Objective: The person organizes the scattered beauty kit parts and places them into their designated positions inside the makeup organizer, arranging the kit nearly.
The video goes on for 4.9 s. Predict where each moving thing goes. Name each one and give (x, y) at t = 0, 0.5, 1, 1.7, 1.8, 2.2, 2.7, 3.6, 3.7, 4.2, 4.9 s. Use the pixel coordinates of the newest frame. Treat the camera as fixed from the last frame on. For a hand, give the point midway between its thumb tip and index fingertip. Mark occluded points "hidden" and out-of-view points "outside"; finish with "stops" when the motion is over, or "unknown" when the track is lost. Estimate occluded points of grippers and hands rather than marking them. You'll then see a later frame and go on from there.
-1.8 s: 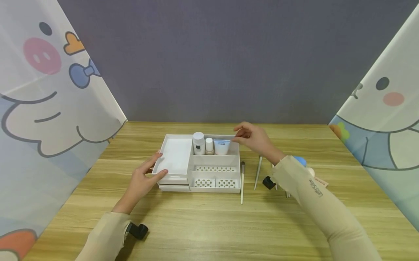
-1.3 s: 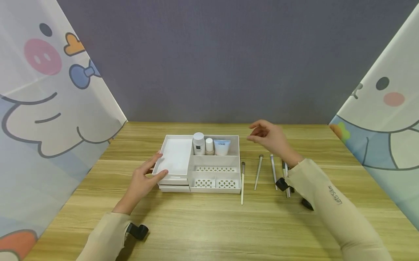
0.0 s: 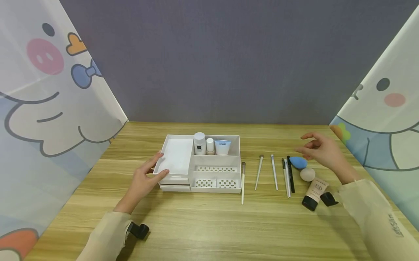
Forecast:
beige BB cream tube with black cap: (315, 194) (315, 194) (315, 194) (314, 193) (314, 193) (314, 193) (319, 194) (310, 180) (308, 178) (299, 171) (283, 159)
right hand: (302, 144) (319, 157) (326, 172) (327, 184) (326, 185) (326, 186) (329, 184) (322, 167) (320, 166) (314, 157) (300, 150)

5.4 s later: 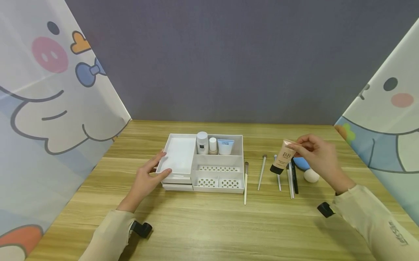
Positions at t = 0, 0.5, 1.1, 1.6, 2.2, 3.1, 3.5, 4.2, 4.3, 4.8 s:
beige BB cream tube with black cap: (283, 157) (273, 152) (262, 146) (252, 142) (242, 141) (237, 146) (237, 146) (236, 149) stops
right hand: (296, 148) (286, 143) (274, 138) (265, 134) (254, 134) (243, 143) (243, 142) (239, 148) stops

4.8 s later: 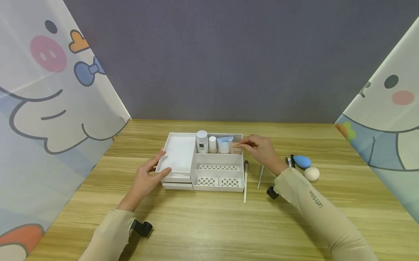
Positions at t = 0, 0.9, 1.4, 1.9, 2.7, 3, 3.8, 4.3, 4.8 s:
right hand: (240, 147) (267, 149) (282, 157) (293, 169) (298, 182) (299, 184) stops

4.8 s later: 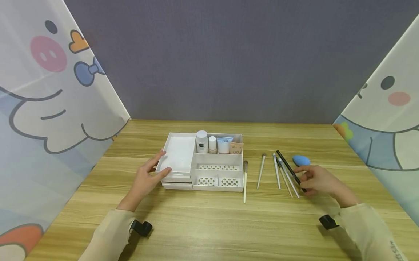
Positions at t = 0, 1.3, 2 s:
black makeup pencil: (291, 171) (260, 161) hidden
right hand: (301, 182) (275, 171) unknown

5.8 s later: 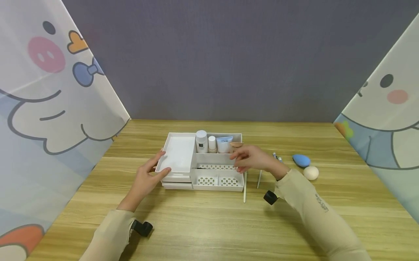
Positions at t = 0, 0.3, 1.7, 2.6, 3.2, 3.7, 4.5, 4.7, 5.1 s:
blue makeup sponge: (301, 160) (301, 160) (301, 160) (302, 160) (305, 158) (306, 158) (291, 153) (288, 153) (274, 157)
right hand: (233, 164) (241, 161) (295, 151) (306, 158) (311, 159) (312, 158) (296, 154) (292, 155) (278, 160)

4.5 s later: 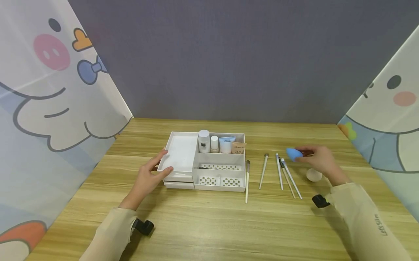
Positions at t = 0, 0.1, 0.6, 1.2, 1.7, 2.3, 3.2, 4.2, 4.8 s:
blue makeup sponge: (295, 154) (291, 154) (277, 158) (267, 162) (258, 165) (245, 169) (222, 177) (209, 179) (210, 179)
right hand: (299, 155) (295, 156) (281, 160) (271, 164) (262, 168) (247, 173) (222, 181) (210, 183) (211, 181)

